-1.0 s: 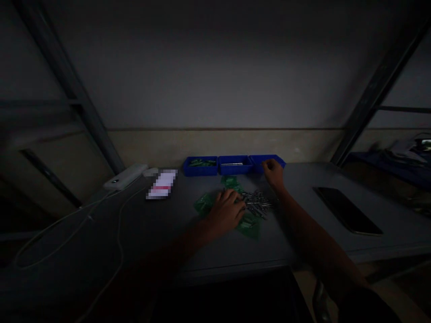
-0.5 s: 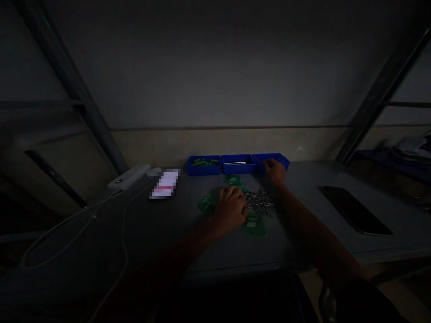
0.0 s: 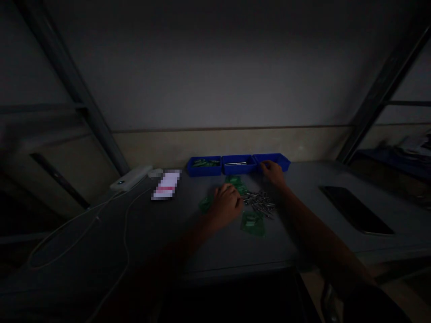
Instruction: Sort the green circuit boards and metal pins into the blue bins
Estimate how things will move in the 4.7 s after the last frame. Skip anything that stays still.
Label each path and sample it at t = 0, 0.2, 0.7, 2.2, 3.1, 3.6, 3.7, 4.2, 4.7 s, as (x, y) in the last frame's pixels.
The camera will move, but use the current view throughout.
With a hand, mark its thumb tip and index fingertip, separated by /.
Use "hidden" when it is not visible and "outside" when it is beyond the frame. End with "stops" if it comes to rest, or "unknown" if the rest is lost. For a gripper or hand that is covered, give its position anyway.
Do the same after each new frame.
metal pin: hidden hidden (231, 184) (235, 181) (233, 182) (241, 175) (249, 169) hidden hidden
left hand: (241, 199)/(239, 202) (232, 188)/(231, 195) (226, 183)/(227, 186) (230, 189)/(231, 187) (230, 186)/(232, 191) (236, 192)/(235, 194) (244, 200)/(241, 197) (247, 205)/(244, 206) (243, 199)/(244, 199)
right hand: (260, 165)/(260, 165) (248, 175)/(247, 177) (241, 184)/(238, 188) (239, 179)/(242, 187) (237, 180)/(239, 185) (245, 174)/(245, 176) (253, 167)/(253, 169) (265, 162)/(265, 161) (268, 161)/(268, 161)

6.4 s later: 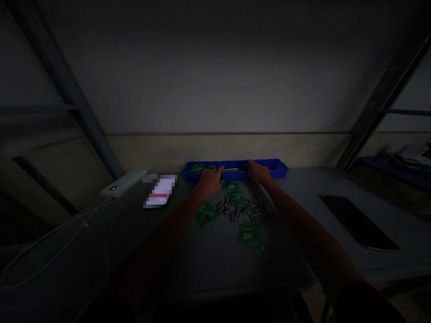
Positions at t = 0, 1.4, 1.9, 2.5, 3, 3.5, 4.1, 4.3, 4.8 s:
blue bin with green parts: (199, 171) (188, 187) stops
blue bin with metal pins: (234, 170) (232, 184) stops
blue bin, nearly empty: (269, 169) (274, 182) stops
left hand: (222, 180)/(223, 169) (228, 188)/(226, 177) (224, 185)/(225, 188) (238, 201)/(240, 201) (248, 218)/(251, 215) (248, 219)/(249, 217) (228, 190)/(229, 192) (229, 190)/(230, 195) (233, 191)/(233, 194)
right hand: (249, 165)/(248, 166) (241, 181)/(239, 183) (232, 189)/(232, 192) (258, 176)/(258, 184) (263, 179)/(265, 181) (252, 178)/(253, 179) (239, 193)/(236, 194) (238, 188)/(238, 193) (238, 184)/(242, 194)

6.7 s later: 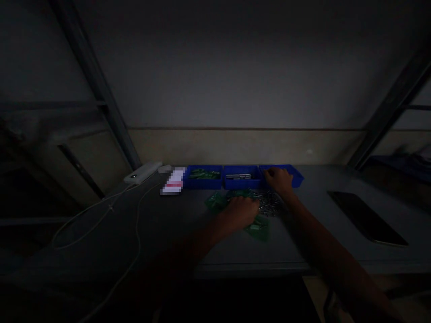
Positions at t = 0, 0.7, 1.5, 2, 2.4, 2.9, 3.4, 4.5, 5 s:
left hand: (257, 210)/(255, 210) (251, 212)/(256, 209) (240, 181)/(242, 181) (242, 181)/(244, 185) (242, 183)/(245, 183) (243, 184)/(246, 186) (242, 182)/(243, 182) (258, 212)/(256, 214) (254, 209)/(258, 209)
right hand: (265, 171)/(267, 174) (266, 168)/(265, 172) (248, 175)/(249, 183) (247, 177)/(247, 181) (247, 177)/(248, 183) (245, 178)/(247, 184) (246, 176)/(251, 185) (265, 171)/(268, 176) (263, 169)/(265, 174)

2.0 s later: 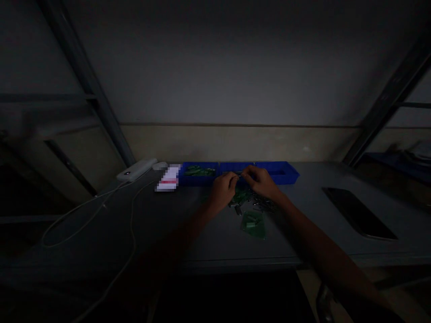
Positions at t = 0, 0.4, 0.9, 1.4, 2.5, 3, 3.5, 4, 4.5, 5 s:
metal pin: hidden hidden hidden hidden hidden hidden (240, 173) (240, 172) (250, 171) hidden
left hand: (237, 178)/(239, 182) (237, 180)/(240, 180) (238, 181)/(241, 183) (237, 179)/(238, 179) (253, 209)/(251, 210) (249, 206)/(252, 205) (234, 175)/(237, 175) (236, 174)/(237, 178) (248, 188)/(248, 178) (256, 209)/(255, 207)
right hand: (242, 174)/(242, 178) (242, 174)/(243, 180) (240, 175)/(242, 181) (241, 173)/(246, 182) (260, 168)/(263, 173) (258, 166)/(261, 171) (242, 173)/(246, 182) (242, 173)/(244, 178) (254, 163)/(261, 176) (271, 162)/(272, 166)

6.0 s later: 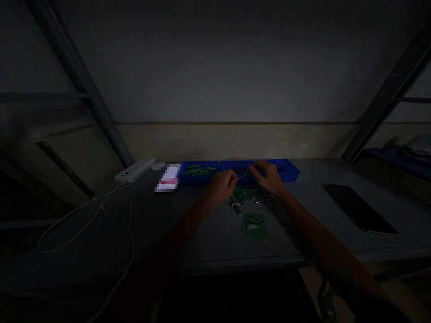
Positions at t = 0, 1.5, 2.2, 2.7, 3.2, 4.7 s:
left hand: (236, 180)/(238, 181) (237, 174)/(237, 178) (256, 203)/(254, 204) (255, 201)/(253, 202) (233, 178)/(235, 179) (237, 175)/(238, 177)
right hand: (250, 167)/(250, 171) (242, 171)/(248, 180) (265, 162)/(268, 172) (262, 163)/(264, 169) (244, 174)/(248, 181) (245, 168)/(251, 179)

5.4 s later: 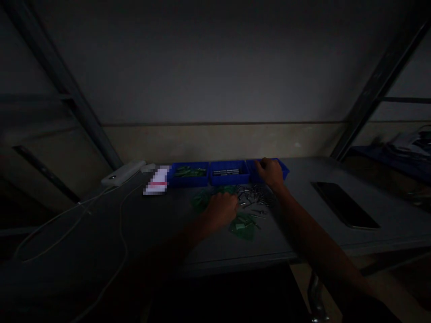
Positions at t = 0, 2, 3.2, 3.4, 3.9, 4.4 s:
left hand: (236, 205)/(235, 208) (239, 184)/(238, 180) (234, 187)/(231, 193) (236, 201)/(235, 201) (232, 199)/(232, 199) (223, 176)/(226, 169)
right hand: (256, 161)/(258, 167) (242, 164)/(244, 170) (249, 160)/(256, 173) (262, 156)/(267, 170) (247, 162)/(252, 174) (228, 183)/(225, 177)

